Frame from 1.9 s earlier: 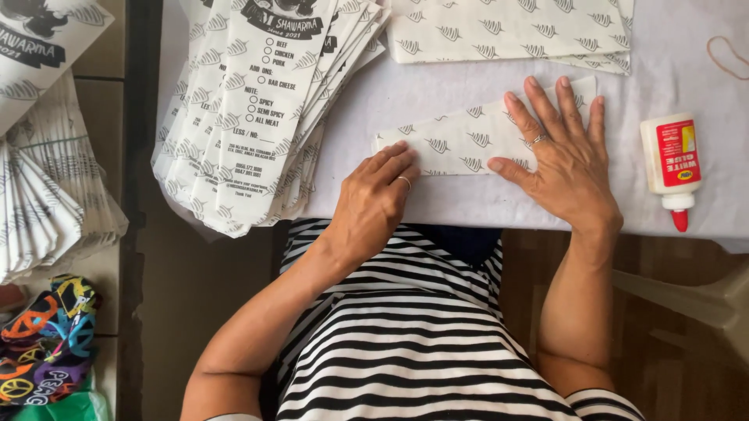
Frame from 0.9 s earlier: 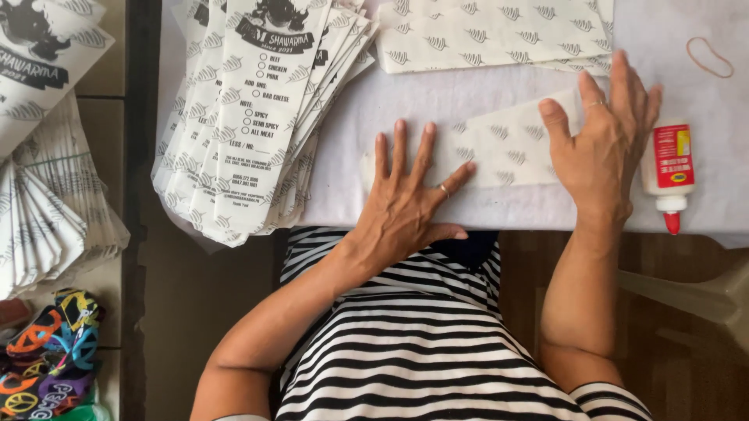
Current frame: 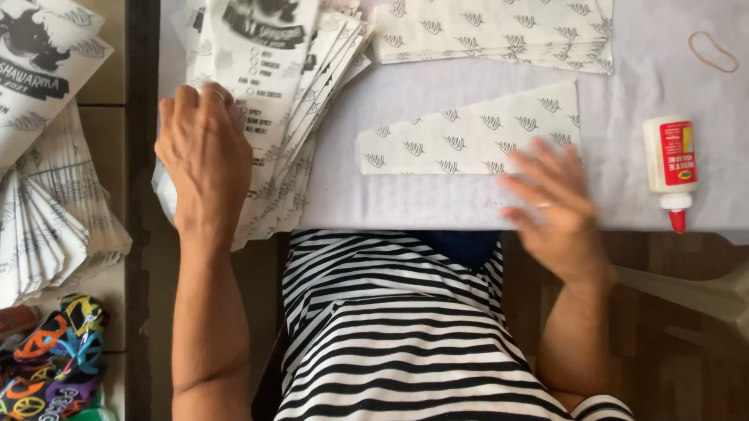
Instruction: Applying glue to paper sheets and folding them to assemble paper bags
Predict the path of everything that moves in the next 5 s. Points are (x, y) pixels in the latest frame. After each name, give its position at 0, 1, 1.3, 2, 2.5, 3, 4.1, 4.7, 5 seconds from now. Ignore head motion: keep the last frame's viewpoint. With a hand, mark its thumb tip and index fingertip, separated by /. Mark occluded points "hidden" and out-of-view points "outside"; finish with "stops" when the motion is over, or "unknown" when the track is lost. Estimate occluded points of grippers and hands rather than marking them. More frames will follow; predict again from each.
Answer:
white glue bottle with red nozzle: (671, 163) (583, 181) (644, 178) (600, 174) (449, 165) (664, 147) (665, 166) stops
tapered printed paper bag: (255, 82) (258, 111) (258, 111) (258, 111) (258, 111) (258, 111) (258, 111) (258, 111) hidden
tapered printed paper bag: (480, 136) (491, 134) (490, 132) (489, 128) (474, 123) (477, 138) (478, 140) (454, 197) (276, 92)
tapered printed paper bag: hidden hidden hidden hidden hidden hidden hidden (489, 32) (493, 88)
left hand: (220, 100)/(220, 108) (413, 137)/(400, 148) (409, 132)/(398, 144) (403, 126)/(395, 133) (398, 120)/(386, 130) (414, 181)/(428, 153) (389, 208)/(385, 163) (415, 225)/(445, 206) (216, 101)/(209, 99)
right hand: (500, 208)/(502, 179) (563, 180)/(606, 180) (623, 174)/(672, 189) (588, 175)/(631, 171) (439, 171)/(471, 165) (688, 145)/(715, 155) (529, 211)/(560, 160) (530, 68)/(518, 16) (528, 100)/(505, 106)

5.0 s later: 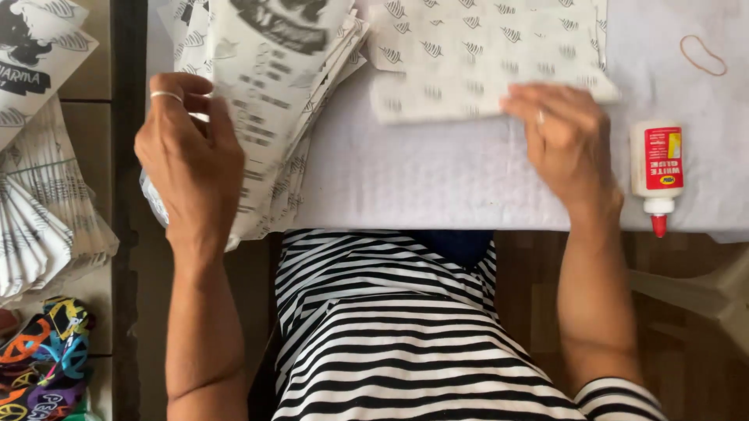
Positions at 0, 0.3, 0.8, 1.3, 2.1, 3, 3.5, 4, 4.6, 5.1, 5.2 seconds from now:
white glue bottle with red nozzle: (659, 166) (659, 166) (696, 192) (570, 186) (621, 188) (618, 150) (648, 174) stops
tapered printed paper bag: (272, 88) (265, 104) (252, 121) stops
tapered printed paper bag: (491, 88) (484, 146) (485, 146) (498, 142) (495, 140) (480, 143) (482, 149) stops
left hand: (210, 96)/(202, 94) (263, 114)/(272, 105) (427, 181)/(428, 161) (426, 143)/(413, 150) (425, 134)/(412, 142) (426, 181)/(433, 164) (410, 184)/(436, 172) (388, 201)/(375, 190) (426, 204)/(427, 181) (447, 244)/(409, 144) (436, 241)/(388, 147)
right hand: (526, 100)/(503, 106) (572, 165)/(565, 153) (693, 190)/(721, 174) (554, 189)/(591, 187) (605, 190)/(652, 186) (612, 163)/(665, 149) (540, 177)/(537, 175) (505, 189)/(510, 183) (498, 181)/(531, 109) (495, 182)/(534, 109) (497, 183)/(537, 108)

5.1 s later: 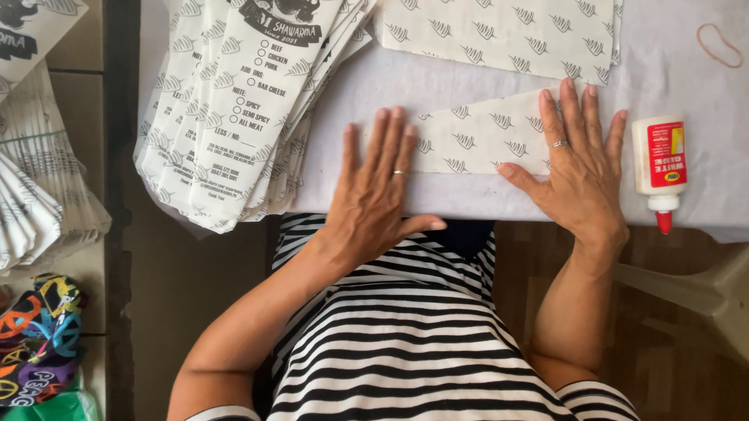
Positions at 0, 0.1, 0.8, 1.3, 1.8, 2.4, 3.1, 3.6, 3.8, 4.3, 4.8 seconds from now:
white glue bottle with red nozzle: (661, 163) (661, 163) (661, 163) (661, 163) (696, 181) (615, 167) (643, 167) (463, 151) (452, 142) (677, 158) (687, 157)
tapered printed paper bag: (489, 134) (490, 134) (410, 153) (240, 86) (244, 95) stops
tapered printed paper bag: hidden hidden (513, 18) (513, 18) (498, 122) (510, 122) (508, 120) (494, 109) (492, 101) (492, 127) (501, 129)
left hand: (451, 229)/(415, 124) (440, 226)/(394, 128) (353, 169)/(347, 111) (276, 117)/(288, 90) (424, 158)/(430, 137) (423, 122)/(414, 129) (422, 116)/(414, 122) (411, 108)/(404, 114) (412, 112)/(406, 117) (432, 203)/(435, 154) (432, 205)/(440, 157)
right hand: (503, 167)/(547, 92) (504, 169)/(550, 91) (522, 143)/(534, 76) (670, 146)/(675, 131) (698, 188)/(734, 166) (596, 170)/(661, 161) (623, 169)/(678, 170) (454, 157)/(485, 159) (445, 150)/(470, 139) (690, 156)/(748, 134) (526, 203)/(558, 143)

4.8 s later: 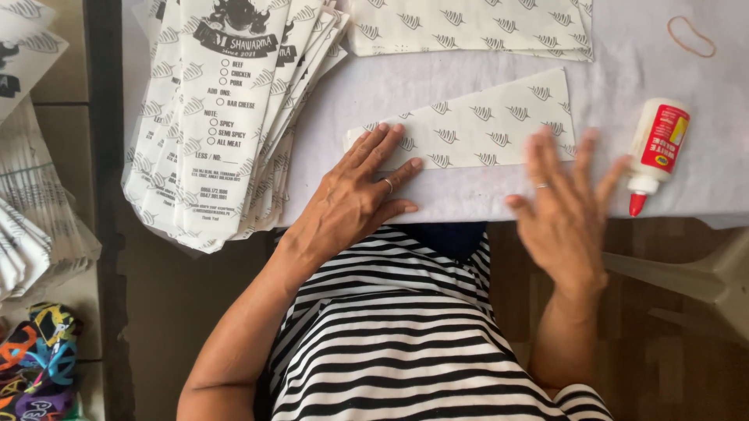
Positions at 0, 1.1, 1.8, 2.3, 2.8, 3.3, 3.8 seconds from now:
white glue bottle with red nozzle: (657, 145) (657, 145) (679, 162) (542, 159) (676, 169) (551, 157) (419, 152)
tapered printed paper bag: (474, 129) (231, 100) stops
tapered printed paper bag: hidden (469, 108) (472, 128) (480, 121) (485, 121) (470, 113) (473, 105)
left hand: (414, 208)/(419, 160) (203, 110)/(155, 99) (409, 168)/(414, 144) (403, 126)/(396, 130) (403, 123)/(394, 126) (394, 116)/(387, 125) (391, 115)/(386, 123)
right hand: (505, 200)/(533, 138) (519, 128)/(493, 128) (676, 168)/(695, 154) (537, 166)/(579, 160) (676, 169)/(725, 176) (550, 165)/(586, 166) (422, 162)/(451, 145)

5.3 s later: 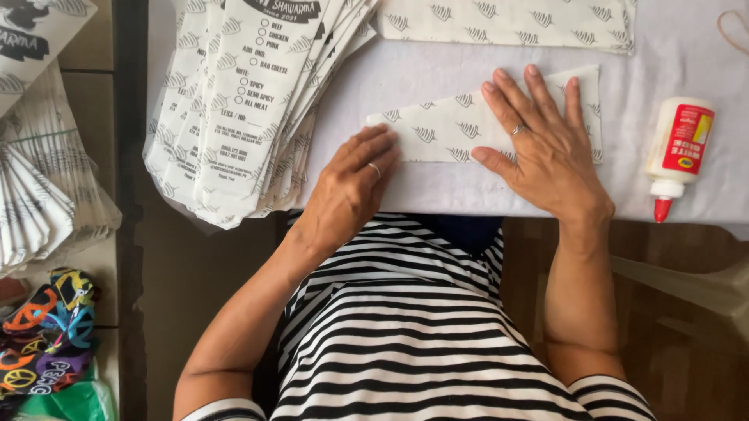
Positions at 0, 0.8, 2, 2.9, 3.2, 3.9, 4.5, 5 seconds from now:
white glue bottle with red nozzle: (679, 147) (679, 147) (679, 147) (711, 169) (616, 166) (669, 163) (684, 162) (491, 145)
tapered printed paper bag: (489, 123) (487, 124) (261, 69) (245, 102) stops
tapered printed paper bag: hidden hidden (508, 17) (500, 115) (510, 112) (513, 112) (512, 113) (497, 97)
left hand: (398, 167)/(402, 147) (478, 173)/(436, 94) (210, 90)/(171, 59) (425, 150)/(433, 124) (420, 136)/(416, 137) (418, 107)/(410, 113) (414, 104)/(407, 112) (408, 98)/(399, 108)
right hand: (475, 154)/(487, 86) (479, 158)/(524, 71) (561, 43)/(531, 34) (712, 172)/(737, 149) (586, 171)/(628, 175) (642, 156)/(696, 172) (656, 161)/(732, 172) (472, 147)/(502, 145)

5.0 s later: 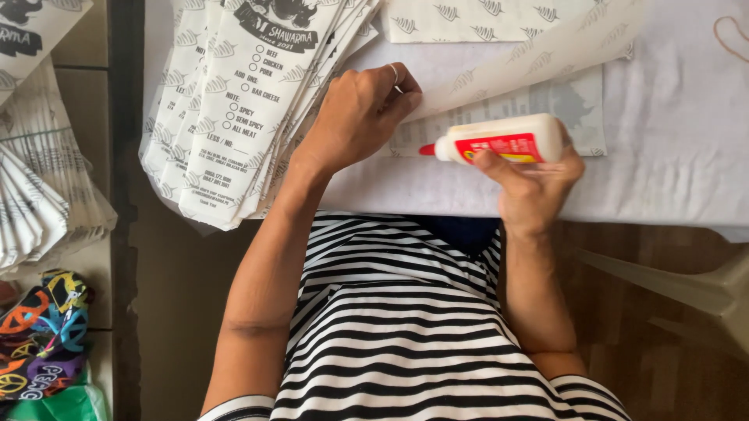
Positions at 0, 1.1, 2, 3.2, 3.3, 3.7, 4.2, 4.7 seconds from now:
white glue bottle with red nozzle: (499, 144) (704, 137) stops
tapered printed paper bag: (503, 96) (490, 112) (491, 111) (475, 111) (481, 111) (480, 135) (268, 63) (246, 86)
tapered printed paper bag: hidden hidden hidden hidden hidden hidden (500, 12) (497, 114)
left hand: (414, 96)/(405, 106) (404, 138)/(407, 129) (426, 168)/(425, 130) (352, 137)/(367, 76) (425, 153)/(444, 102) (455, 230)/(468, 160) (219, 81)/(172, 48) (431, 152)/(438, 118)
right hand: (477, 146)/(508, 145) (562, 149)/(558, 146) (529, 163)/(533, 146) (494, 170)/(543, 70) (446, 213)/(466, 109) (575, 148)/(623, 113) (531, 45)/(522, 20) (631, 138)/(644, 118)

